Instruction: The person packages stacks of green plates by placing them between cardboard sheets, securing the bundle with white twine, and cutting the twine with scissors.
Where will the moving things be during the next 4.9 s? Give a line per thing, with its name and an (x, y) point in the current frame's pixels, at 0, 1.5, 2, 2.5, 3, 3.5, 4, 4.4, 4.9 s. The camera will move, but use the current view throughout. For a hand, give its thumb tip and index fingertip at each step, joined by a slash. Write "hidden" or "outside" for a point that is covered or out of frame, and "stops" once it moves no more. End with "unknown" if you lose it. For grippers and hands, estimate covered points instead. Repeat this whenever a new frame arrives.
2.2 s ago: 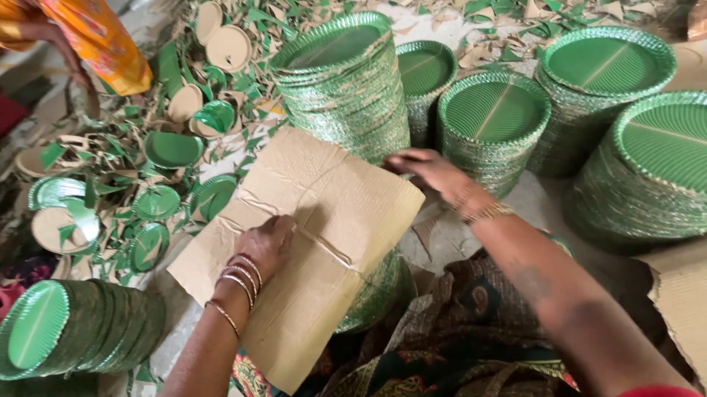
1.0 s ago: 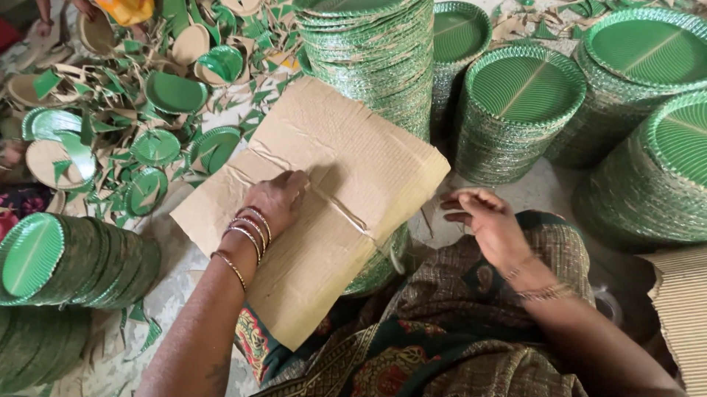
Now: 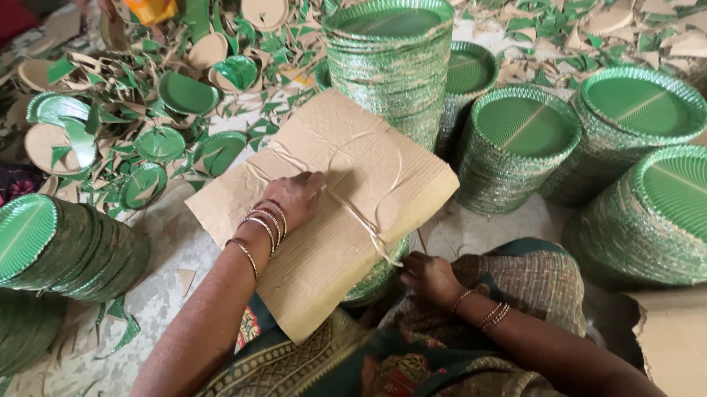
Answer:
stack of green plates with cardboard covers: (326, 212) (337, 212) (338, 209) (339, 212) (334, 214) (336, 214) (342, 208) stops
white twine: (365, 221) (376, 228) (356, 183) (356, 202) (347, 205) (342, 201) (345, 185) (333, 190) (337, 189)
left hand: (314, 195)/(316, 187) (318, 199)/(328, 186) (321, 203)/(334, 189) (319, 207)/(333, 184) (320, 211)/(329, 192) (322, 204)/(330, 194) (316, 209)/(310, 198) (302, 220)/(300, 222) (226, 226)/(234, 220)

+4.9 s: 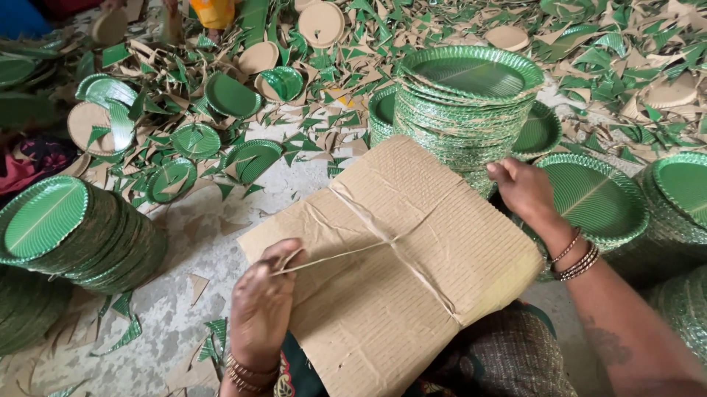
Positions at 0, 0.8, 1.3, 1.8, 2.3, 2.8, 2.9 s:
stack of green plates with cardboard covers: (389, 265) (389, 265) (389, 265) (391, 252) (373, 252) (321, 265) (318, 265)
white twine: (389, 241) (393, 240) (399, 231) (407, 240) (381, 245) (308, 243) (303, 244)
left hand: (271, 274)/(282, 270) (197, 300)/(216, 312) (236, 298)/(246, 313) (254, 315)/(263, 320) (253, 295)/(257, 301) (196, 311)/(202, 320) (202, 311)/(203, 318)
right hand: (491, 166)/(495, 174) (554, 155)/(550, 152) (524, 118)/(514, 127) (484, 162)/(483, 176) (431, 139)/(430, 156) (394, 184)/(394, 199) (388, 189)/(388, 205)

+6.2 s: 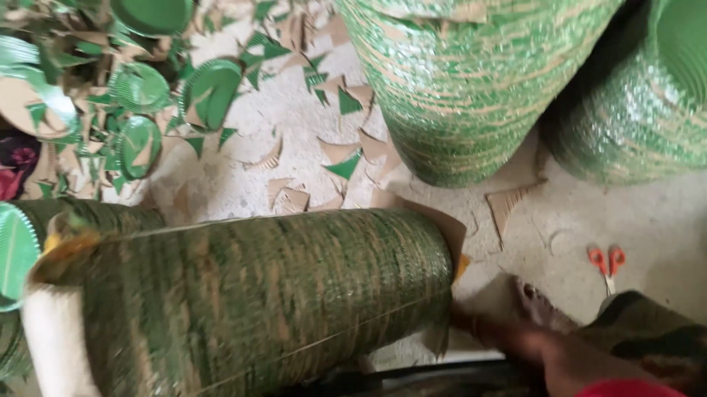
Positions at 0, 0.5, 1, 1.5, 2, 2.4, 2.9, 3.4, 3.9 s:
stack of green plates with cardboard covers: (249, 303) (280, 248) (378, 263) (396, 270) (294, 364) (269, 327) (279, 378) (302, 369) outside
white twine: (298, 347) (218, 232) (335, 220) (378, 235) (319, 240) (239, 380) outside outside outside
right hand: (421, 313)/(417, 298) (405, 323)/(402, 310) outside outside outside outside (258, 355)/(275, 342) (270, 394)/(283, 369) outside

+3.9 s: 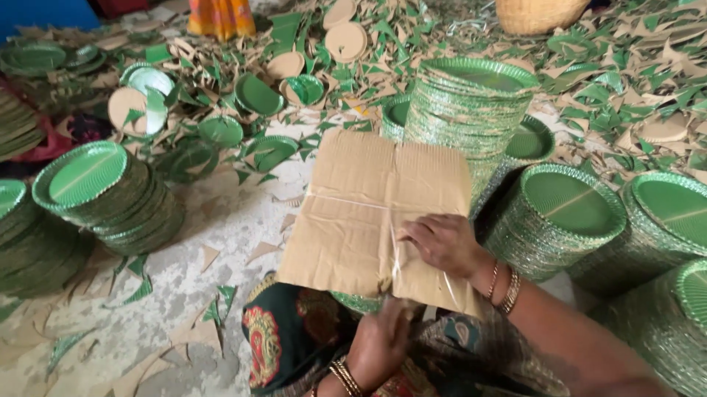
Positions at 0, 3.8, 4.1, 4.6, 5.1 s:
stack of green plates with cardboard covers: (381, 226) (374, 236) (384, 247) (371, 245) (371, 244)
white twine: (393, 243) (367, 277) (387, 288) (382, 283) (383, 269)
orange-handled scissors: hidden hidden (581, 326) (476, 310) (469, 298)
left hand: (409, 321)/(408, 309) (362, 366)/(361, 369) (384, 342)/(382, 344) stops
right hand: (409, 233)/(407, 228) outside (592, 344)/(572, 350) (500, 336)/(508, 371) (486, 337)/(496, 364)

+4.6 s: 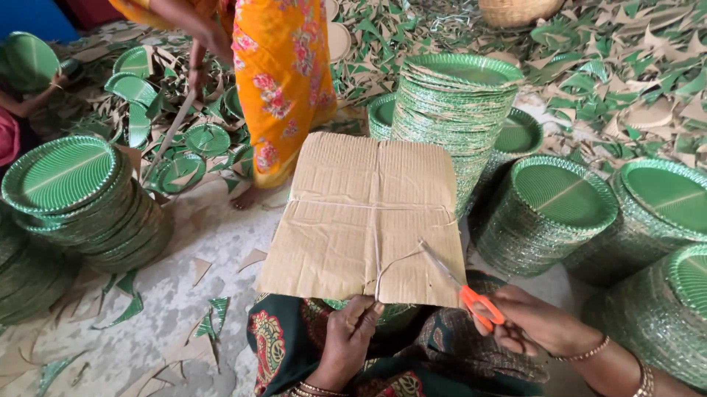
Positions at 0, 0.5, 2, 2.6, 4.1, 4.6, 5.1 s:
white twine: (378, 259) (378, 247) (366, 268) (363, 282) (376, 243) (375, 280) (367, 273)
left hand: (380, 307)/(379, 309) (382, 308)/(380, 309) (372, 309)/(371, 319) (382, 310)/(380, 316) (371, 310)/(363, 301) (373, 308)/(378, 306) (368, 303)/(373, 307)
right hand: (481, 300)/(489, 331) (469, 303)/(479, 326) (373, 298)/(370, 270) (388, 306)/(386, 303) (384, 302)/(380, 290) (384, 303)/(377, 284) (381, 303)/(383, 291)

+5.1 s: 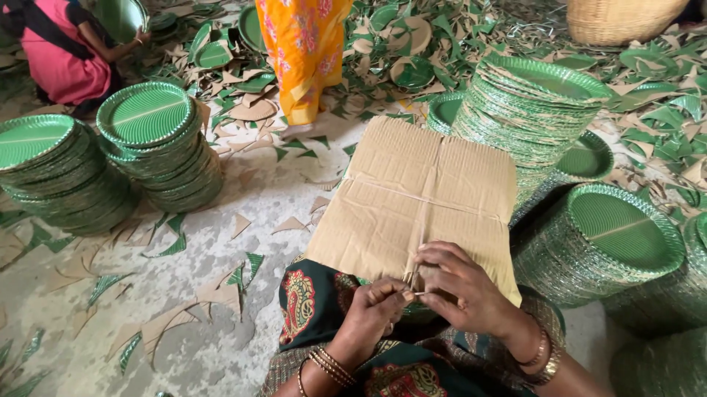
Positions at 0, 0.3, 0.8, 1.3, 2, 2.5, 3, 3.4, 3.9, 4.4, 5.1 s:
stack of green plates with cardboard covers: (418, 215) (413, 218) (427, 217) (427, 217) (421, 223) (431, 216) (437, 217) (435, 215) (431, 214) (431, 220) (425, 217)
white twine: (414, 265) (414, 273) (420, 278) (429, 272) (410, 292) (413, 302) (428, 312) (395, 293) (440, 290) (431, 245) (424, 226)
left hand: (409, 294)/(414, 299) (409, 299)/(414, 300) (401, 309)/(403, 301) (404, 320)/(409, 312) (391, 326)/(398, 312) (371, 293)/(380, 286) (410, 309)/(427, 294) (415, 298)/(428, 288) (428, 302)/(436, 290) (421, 285)/(431, 271) (405, 266)/(405, 260)
right hand: (425, 297)/(429, 286) (431, 280)/(441, 284) (405, 237)/(417, 249) (441, 215)/(458, 230) (390, 244)/(403, 246) (391, 241)/(404, 244) (394, 241)/(407, 240) (394, 241)/(405, 237) (401, 244)/(409, 244) (423, 241)/(427, 235) (433, 253)/(423, 255)

